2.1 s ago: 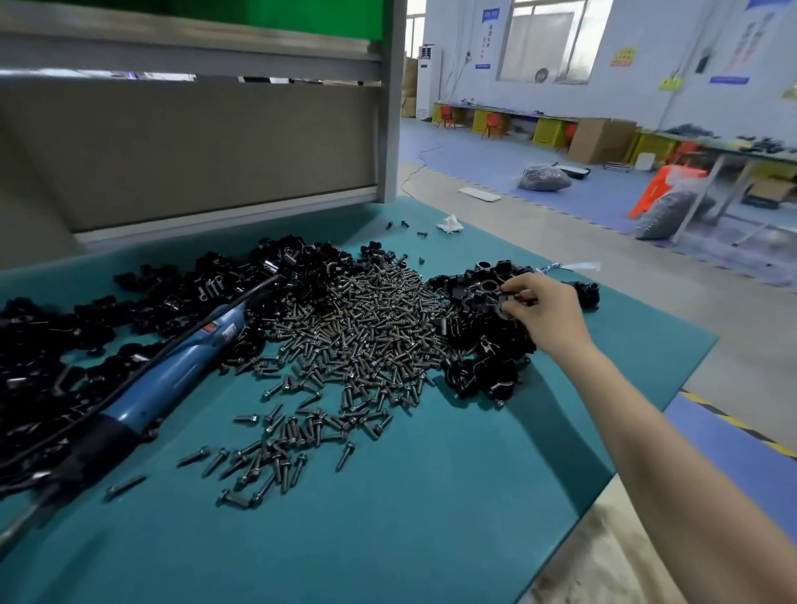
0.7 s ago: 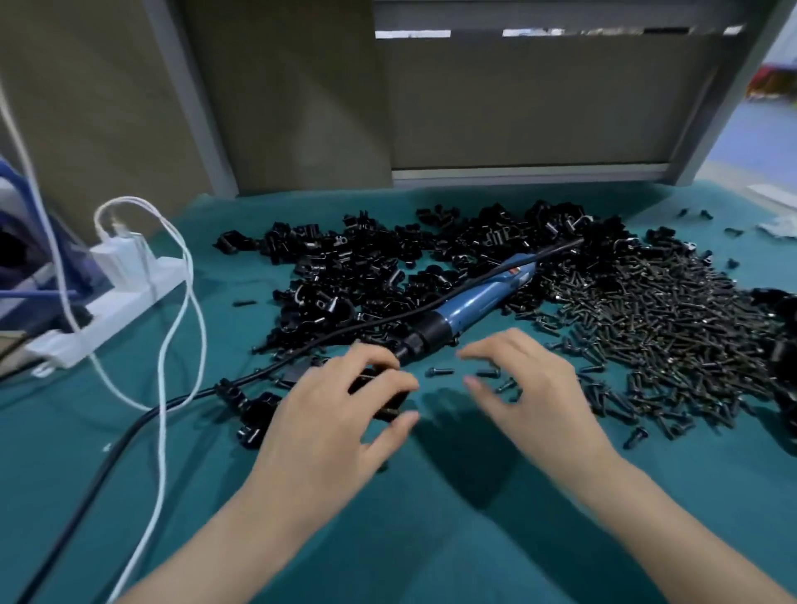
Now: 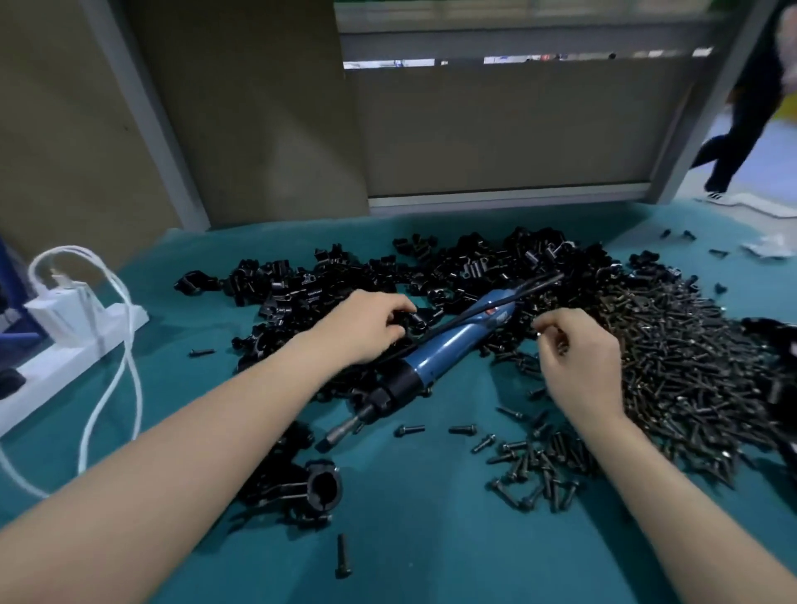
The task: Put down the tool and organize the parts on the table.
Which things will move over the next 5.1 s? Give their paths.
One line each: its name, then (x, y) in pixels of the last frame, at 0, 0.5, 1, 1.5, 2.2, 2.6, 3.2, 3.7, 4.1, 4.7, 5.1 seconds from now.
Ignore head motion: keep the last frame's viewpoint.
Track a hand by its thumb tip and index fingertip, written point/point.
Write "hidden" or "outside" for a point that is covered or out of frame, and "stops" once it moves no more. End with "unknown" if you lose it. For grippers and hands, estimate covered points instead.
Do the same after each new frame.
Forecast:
black clamp half with socket: hidden (427, 230) (487, 261) (484, 292) (441, 425) (458, 438) (456, 425) (460, 429) (474, 438) (477, 450) (472, 438)
black clamp half: hidden hidden hidden (517, 281) (493, 401) (501, 367) (485, 363) stops
left hand: (402, 322)/(418, 307) (430, 235)/(434, 230) (492, 279)/(493, 260) (517, 290)/(514, 278) (437, 419)/(437, 370) (449, 427)/(467, 395) (463, 427)/(460, 397) (471, 436)/(467, 406) (492, 439)/(485, 413) (502, 456)/(501, 425) (501, 498)/(499, 426)
right hand: (551, 330)/(539, 324) (560, 330)/(544, 328) (561, 334)/(547, 332) (513, 298)/(510, 272) (503, 413)/(489, 386) (506, 396)/(497, 347) (595, 272)/(587, 252) (613, 276)/(589, 274) (608, 274)/(594, 262) (593, 276)/(599, 256) (596, 254)/(613, 249)

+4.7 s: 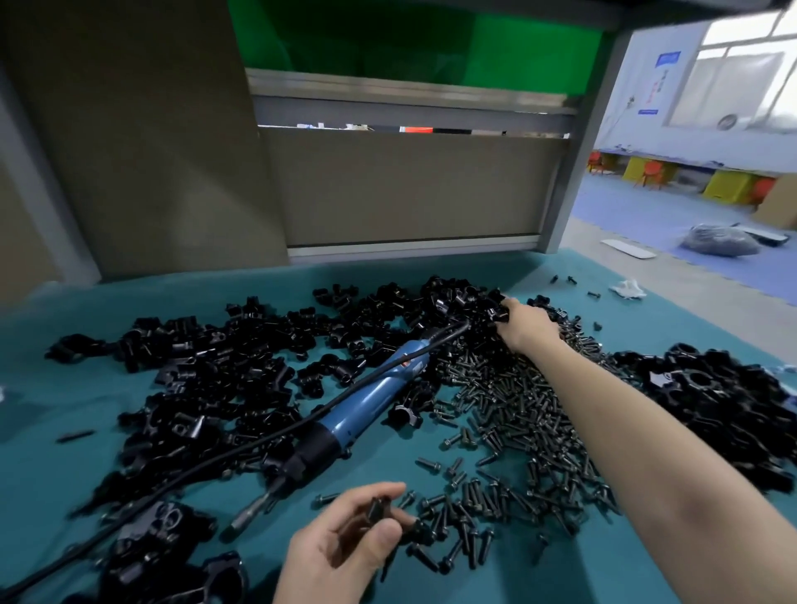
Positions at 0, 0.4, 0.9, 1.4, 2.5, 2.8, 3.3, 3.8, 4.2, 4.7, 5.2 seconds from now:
black clamp half: (502, 313) (504, 302) (421, 458) (397, 488) (399, 505) (406, 511) (408, 513) (420, 522) (414, 520) stops
metal screw: hidden hidden hidden hidden hidden hidden hidden hidden (526, 453) (473, 444) (423, 486)
left hand: (411, 524)/(412, 489) (406, 577)/(411, 489) (412, 523)/(398, 484) (417, 528)/(401, 488) (409, 551)/(394, 494) (395, 534)/(398, 495) (395, 544)/(393, 506) (411, 552)/(412, 508) (406, 548)/(404, 506) stops
right hand: (498, 322)/(501, 302) (498, 301)/(511, 297) (411, 462)/(417, 434) (415, 480)/(389, 461) (405, 521)/(381, 499) (409, 525)/(387, 479) (411, 531)/(404, 487) (426, 519)/(419, 479) (522, 446)/(524, 448) (479, 435)/(484, 432) (419, 466)/(418, 483)

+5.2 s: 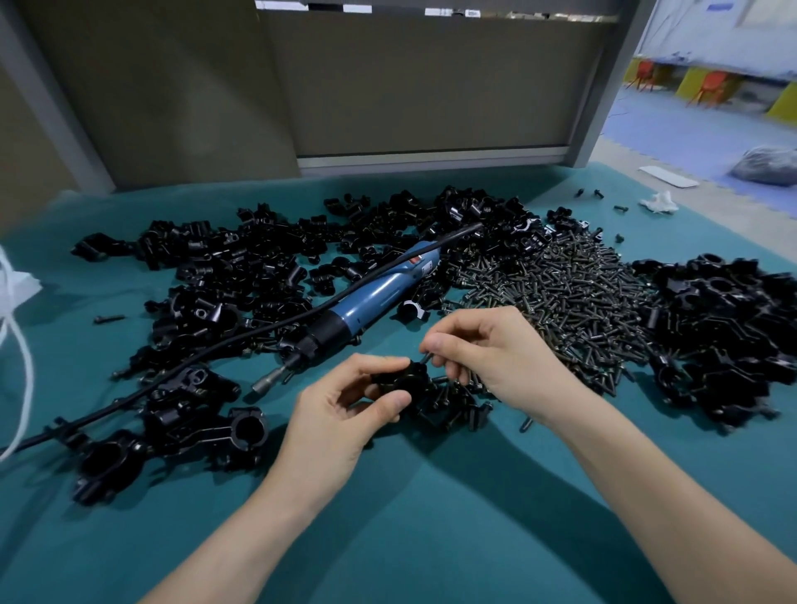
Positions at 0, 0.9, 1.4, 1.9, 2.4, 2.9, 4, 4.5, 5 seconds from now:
black clamp half with socket: (398, 382) (397, 378) (403, 383) (410, 385) (399, 390) (367, 384) (379, 378) (382, 385) (372, 395)
black clamp half: (417, 380) (416, 378) (421, 386) (429, 388) (420, 386) (388, 381) (393, 367) (394, 377) (382, 373)
metal screw: (426, 359) (423, 361) (417, 367) (421, 365) (410, 373) (400, 381) (402, 367) (405, 375) (397, 389)
left hand: (409, 400)/(408, 366) (402, 392)/(407, 352) (406, 397)/(409, 361) (411, 398)/(416, 361) (407, 386)/(418, 357) (375, 364)/(391, 349) (402, 403)/(370, 347) (400, 401)/(397, 319) (402, 403)/(355, 301)
right hand: (423, 342)/(421, 355) (410, 347)/(419, 355) (411, 359)/(421, 361) (416, 360)/(429, 364) (406, 371)/(409, 370) (401, 380)/(395, 371) (403, 359)/(396, 355) (408, 368)/(398, 366) (403, 380)/(386, 375)

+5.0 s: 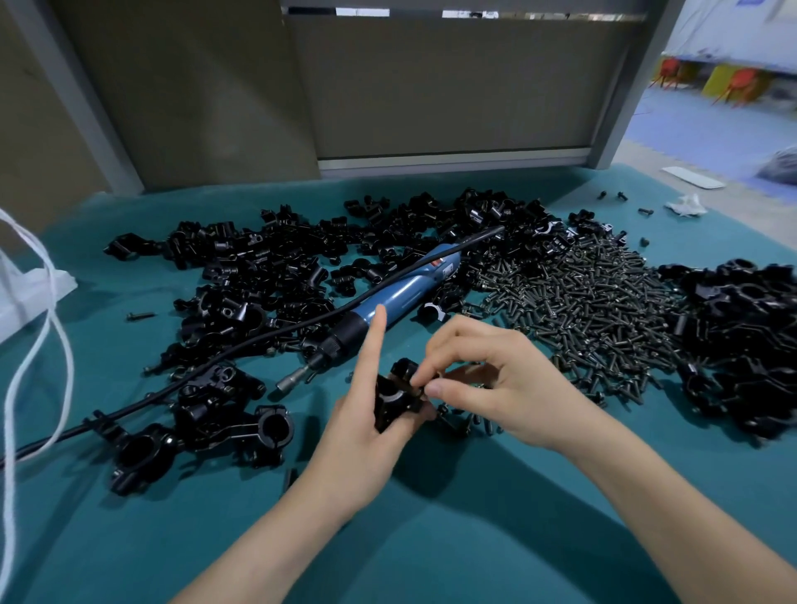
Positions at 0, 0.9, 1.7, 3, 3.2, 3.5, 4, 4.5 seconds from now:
blue electric screwdriver: (386, 308) (386, 308) (392, 280) (470, 248) (460, 250) (453, 246) (451, 249) (454, 257)
black clamp half with socket: (396, 396) (381, 384) (319, 371) (302, 360) (303, 360) (310, 361) (317, 363) (324, 369)
metal screw: (421, 391) hidden hidden (333, 348) (333, 347) (341, 350) (346, 356) (348, 359)
left hand: (425, 405)/(380, 303) (416, 380)/(377, 299) (347, 351)/(347, 358) (314, 330)/(330, 350) (311, 328)/(329, 350) (324, 336)/(337, 355) (332, 340)/(341, 362) (329, 341)/(343, 365)
right hand: (427, 383)/(410, 377) (409, 396)/(390, 361) (349, 280)/(389, 302) (462, 196)/(474, 212) (450, 213)/(465, 223) (447, 205)/(458, 215) (449, 208)/(457, 217) (491, 180)/(458, 209)

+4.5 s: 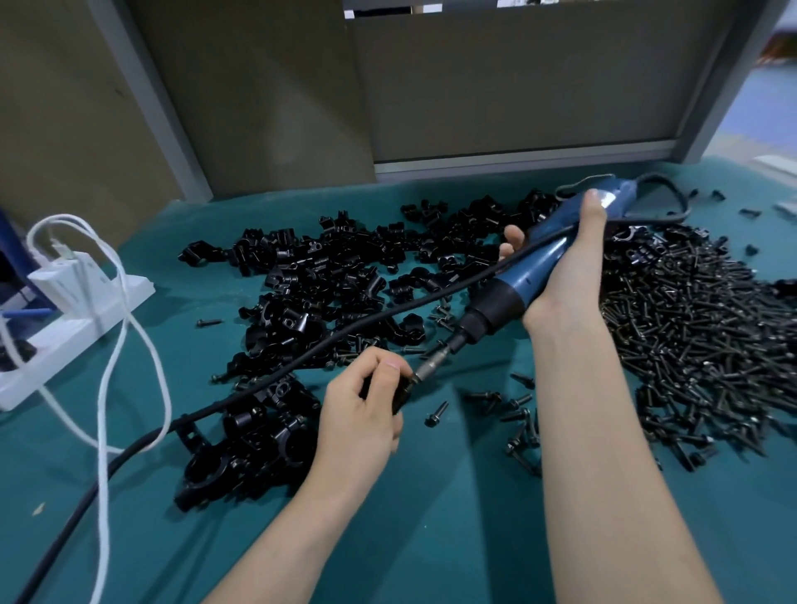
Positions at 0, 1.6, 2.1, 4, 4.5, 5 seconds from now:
blue electric screwdriver: (528, 271) (555, 246) (552, 241) (568, 261) (554, 274) (542, 283)
black clamp half with socket: (386, 391) (399, 406) (402, 412) hidden (412, 414) (384, 387)
left hand: (392, 361)/(407, 388) (414, 361)/(425, 392) (419, 372)/(423, 402) unknown
right hand: (576, 186)/(533, 218) (652, 181)/(559, 173) (630, 169)/(549, 169) (649, 193)/(576, 181) unknown

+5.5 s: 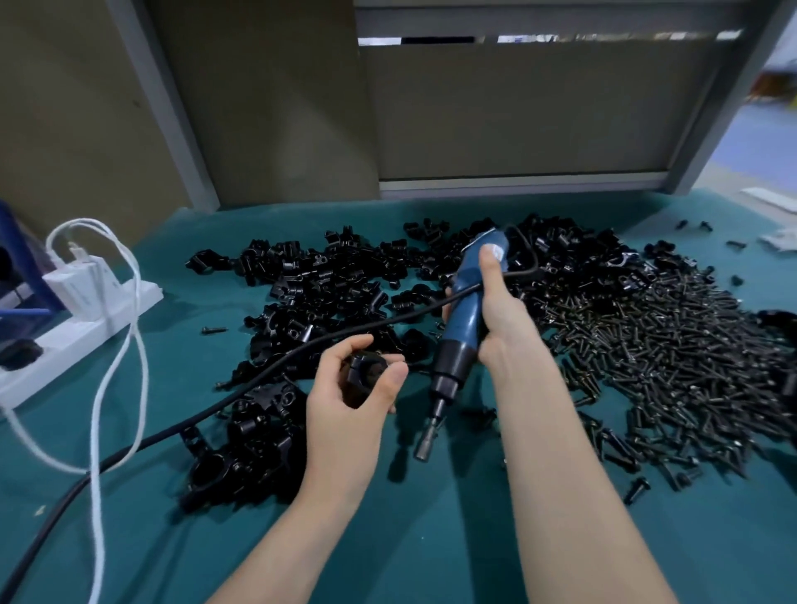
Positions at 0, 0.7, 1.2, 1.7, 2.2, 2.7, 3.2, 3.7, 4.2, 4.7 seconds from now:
blue electric screwdriver: (463, 326) (459, 360) stops
black clamp half with socket: (365, 376) (378, 384) (399, 382) (408, 391) (435, 417) (424, 404) (420, 403) (415, 402) (425, 410) (442, 433)
metal screw: hidden hidden hidden hidden hidden hidden hidden (635, 379) (599, 365) (470, 418)
left hand: (403, 369)/(377, 339) (396, 373)/(405, 365) (411, 375)/(425, 354) (434, 394)/(439, 367) (463, 420)/(462, 386) (451, 413)/(450, 374) (446, 410)/(453, 384) (446, 397)/(441, 371) (451, 411)/(456, 386) (464, 425)/(476, 393)
right hand: (477, 246)/(456, 285) (508, 270)/(512, 305) (643, 389)/(657, 394) (643, 390)/(649, 379) (637, 388)/(638, 374) (638, 389)/(630, 387) (614, 378)/(615, 380) (630, 382)/(631, 376) (600, 372)/(602, 369) (478, 421)/(474, 415)

